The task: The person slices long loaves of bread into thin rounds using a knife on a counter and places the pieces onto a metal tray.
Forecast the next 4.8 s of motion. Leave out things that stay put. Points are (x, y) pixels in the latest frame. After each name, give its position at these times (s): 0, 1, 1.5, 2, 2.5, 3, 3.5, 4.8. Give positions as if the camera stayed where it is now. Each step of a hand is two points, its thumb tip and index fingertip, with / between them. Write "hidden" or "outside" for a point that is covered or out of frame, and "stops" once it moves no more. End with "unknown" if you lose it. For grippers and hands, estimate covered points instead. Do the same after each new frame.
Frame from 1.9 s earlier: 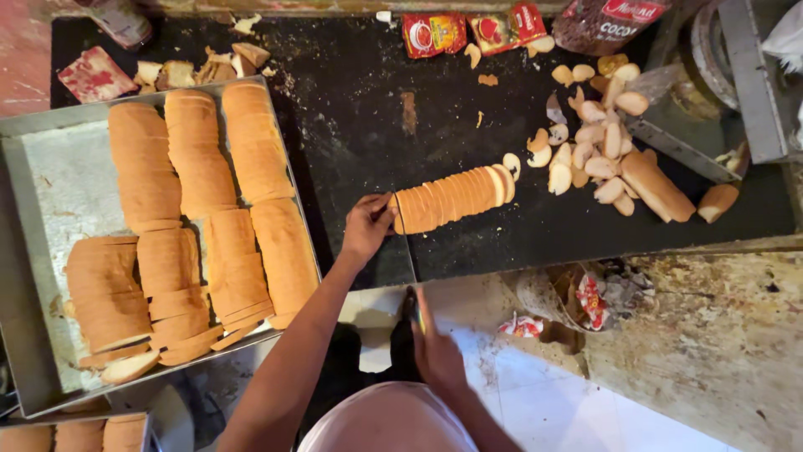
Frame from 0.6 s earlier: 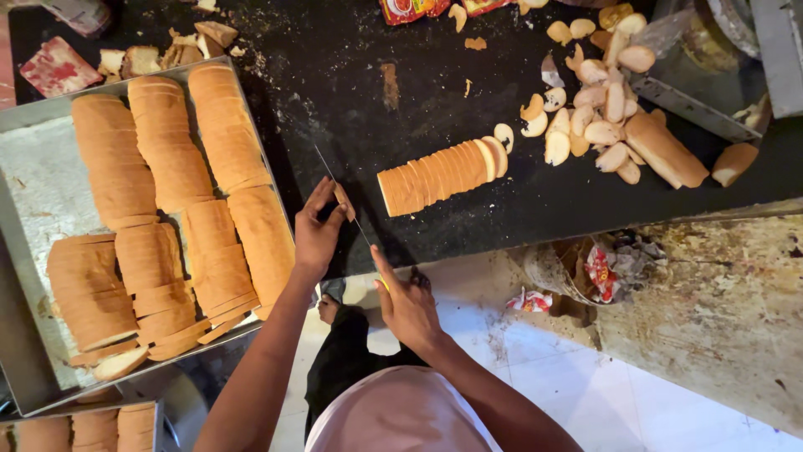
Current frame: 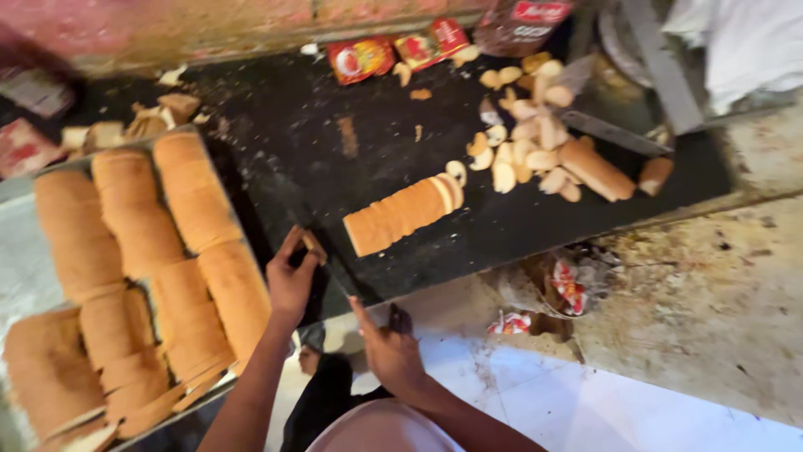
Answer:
long knife with blue and yellow handle: (336, 279) (323, 252) (334, 269) (348, 249) (352, 104) stops
long sliced bread loaf: (401, 215) (401, 215) (401, 215) (401, 215) (393, 214) (389, 206) outside outside
small bread end piece: (314, 246) (310, 248) (313, 247) (296, 240) hidden hidden hidden hidden
left hand: (314, 254)/(301, 229) (312, 255)/(303, 231) (312, 254)/(303, 232) (298, 247)/(286, 234) (348, 247)/(345, 218) (358, 245)/(341, 204) (36, 267)/outside (126, 438)/outside
right hand: (362, 326)/(354, 293) (349, 319)/(346, 283) (359, 327)/(351, 294) (362, 307)/(366, 269) (429, 210)/(449, 149) (412, 220)/(395, 179) outside (413, 187)/(412, 165)

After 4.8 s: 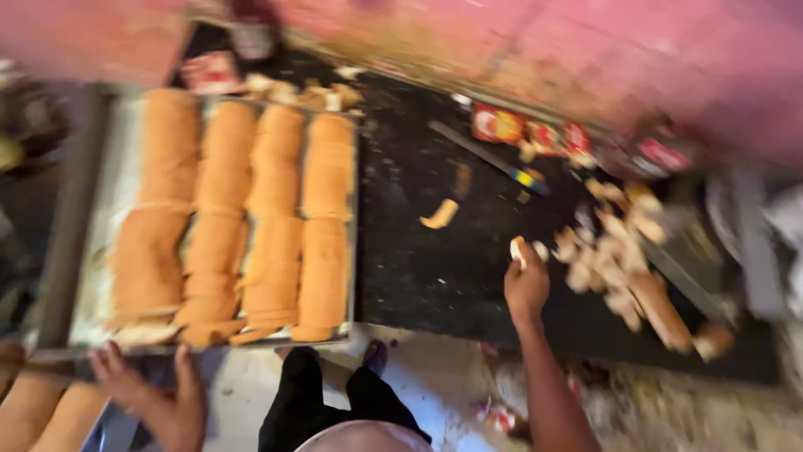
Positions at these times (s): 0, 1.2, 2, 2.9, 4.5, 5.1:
long sliced bread loaf: (168, 148) outside outside outside hidden hidden
metal tray of sliced loaves: (203, 220) outside outside outside hidden hidden
left hand: (185, 350)/(107, 354) outside outside outside unknown
right hand: (510, 256)/(518, 236) (63, 362)/(56, 347) (257, 332)/(249, 308) (142, 400)/(159, 369) (462, 278)/(466, 255) (592, 299)/(606, 281)

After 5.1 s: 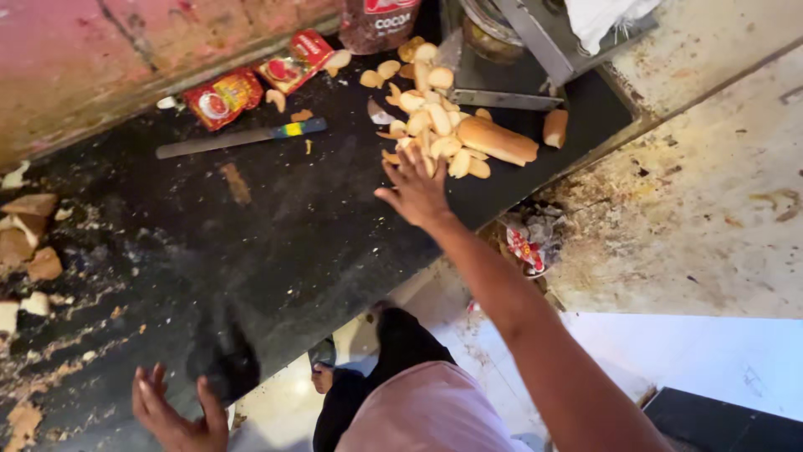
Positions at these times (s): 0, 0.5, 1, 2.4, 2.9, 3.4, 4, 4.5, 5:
long knife with blue and yellow handle: (241, 138) (241, 138) (217, 130) (309, 229) (306, 231) (327, 247) (373, 282) (328, 229) (324, 222)
short bread loaf: (497, 141) (471, 129) (290, 264) (283, 267) (285, 268) (279, 266) (273, 265) (294, 254) (294, 255)
left hand: (198, 382)/(137, 386) (363, 240)/(342, 201) (305, 276)/(275, 233) (314, 242)/(287, 235) (314, 245)/(289, 236) (309, 243)/(284, 237) (310, 241)/(285, 230) (326, 235)/(300, 228) (330, 230)/(303, 228)
right hand: (378, 196)/(380, 168) (489, 150)/(487, 105) (269, 149)/(246, 118) (357, 283)/(344, 249) (356, 280)/(341, 249) (372, 290)/(357, 260) (411, 315)/(397, 285) (375, 280)/(363, 247) (373, 269)/(357, 236)

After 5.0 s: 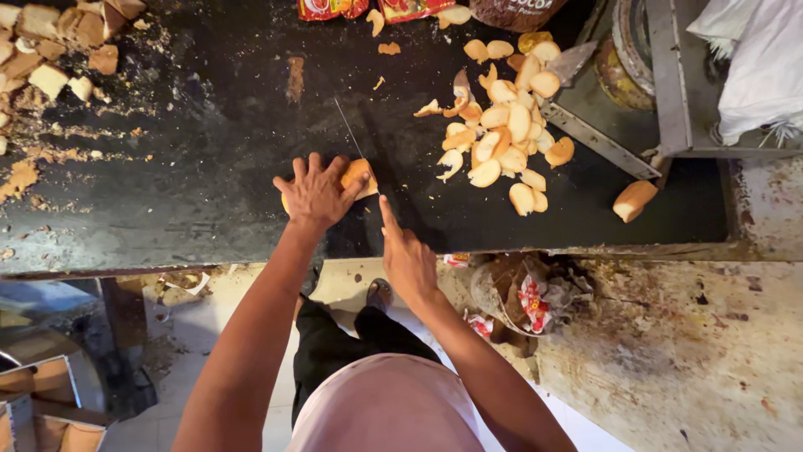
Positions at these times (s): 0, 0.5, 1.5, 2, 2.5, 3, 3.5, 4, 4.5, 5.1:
long knife with blue and yellow handle: (368, 169) (365, 162) (360, 172) (371, 201) (354, 180) (364, 205) (380, 237) (347, 174) (357, 188) (369, 178)
short bread loaf: (330, 187) (329, 186) (331, 190) (328, 187) (331, 187) (333, 187) (332, 188) (335, 185) (338, 189) (351, 177)
left hand: (365, 178)/(345, 164) (363, 179)/(343, 162) (355, 180)/(336, 164) (353, 179)/(334, 164) (346, 177)/(329, 167) (345, 179)/(327, 170) (346, 180)/(328, 169) (341, 180)/(326, 166) (345, 183)/(330, 173) (355, 172)/(343, 159)
right hand: (384, 235)/(385, 197) (382, 227)/(385, 193) (382, 247)/(384, 210) (388, 269)/(389, 231) (367, 245)/(371, 205) (382, 273)/(383, 235) (393, 298)/(393, 258) (362, 243)/(364, 202) (375, 263)/(377, 224) (378, 244)/(386, 203)

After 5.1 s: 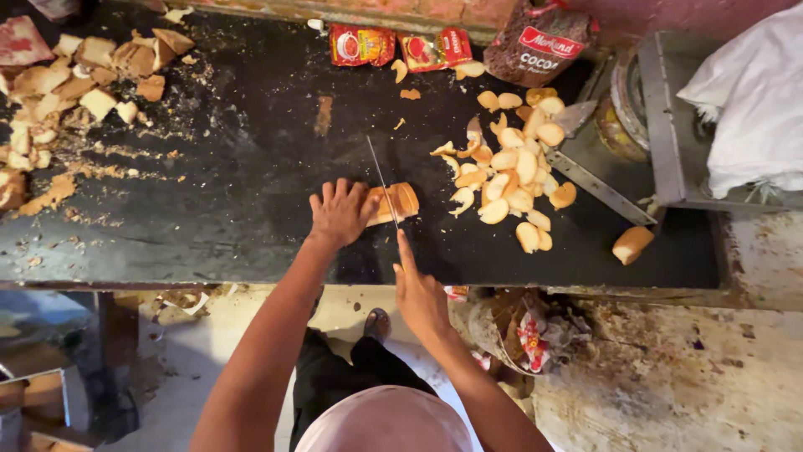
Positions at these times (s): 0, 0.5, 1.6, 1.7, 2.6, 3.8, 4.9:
long knife with blue and yellow handle: (391, 207) (386, 205) (385, 202) (383, 203) (379, 205) stops
right hand: (396, 270)/(407, 232) (397, 277)/(404, 238) (384, 267)/(394, 227) (386, 266)/(395, 227) (387, 274)/(394, 234) (384, 273)/(392, 234) (380, 269)/(387, 229)

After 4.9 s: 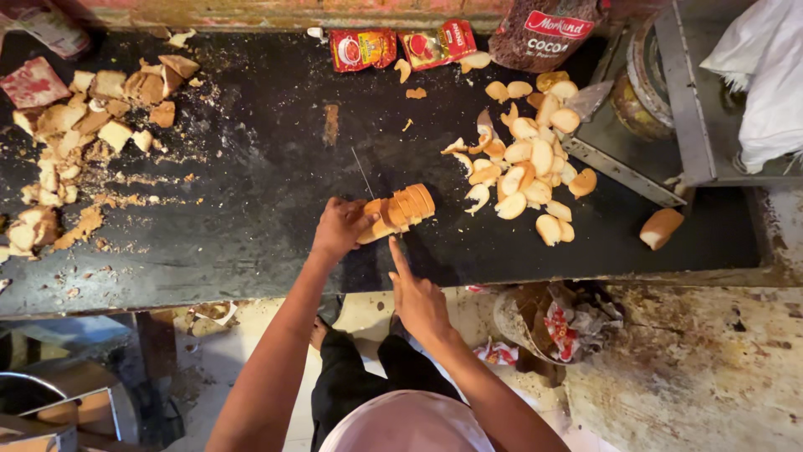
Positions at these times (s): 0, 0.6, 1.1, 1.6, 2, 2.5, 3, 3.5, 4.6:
long knife with blue and yellow handle: (380, 216) (385, 231) (395, 252) (398, 250) (437, 190) (444, 240) (441, 249) (454, 269) (380, 234)
short bread loaf: (386, 215) (385, 216) (385, 215) (392, 214) (393, 207) (396, 202) (403, 193) (390, 195) (382, 199)
left hand: (377, 216)/(365, 203) (375, 218)/(363, 204) (373, 219)/(363, 204) (376, 219)/(362, 204) (405, 239)/(384, 191) (411, 225)/(406, 186) (382, 247)/(366, 207) (426, 240)/(436, 200) (100, 238)/(65, 236)
right hand: (392, 279)/(396, 239) (396, 294)/(402, 254) (402, 305)/(406, 265) (405, 312)/(410, 273) (436, 265)/(444, 253) (458, 301)/(460, 285) (455, 308)/(460, 291) (453, 337)/(460, 325) (391, 300)/(404, 278)

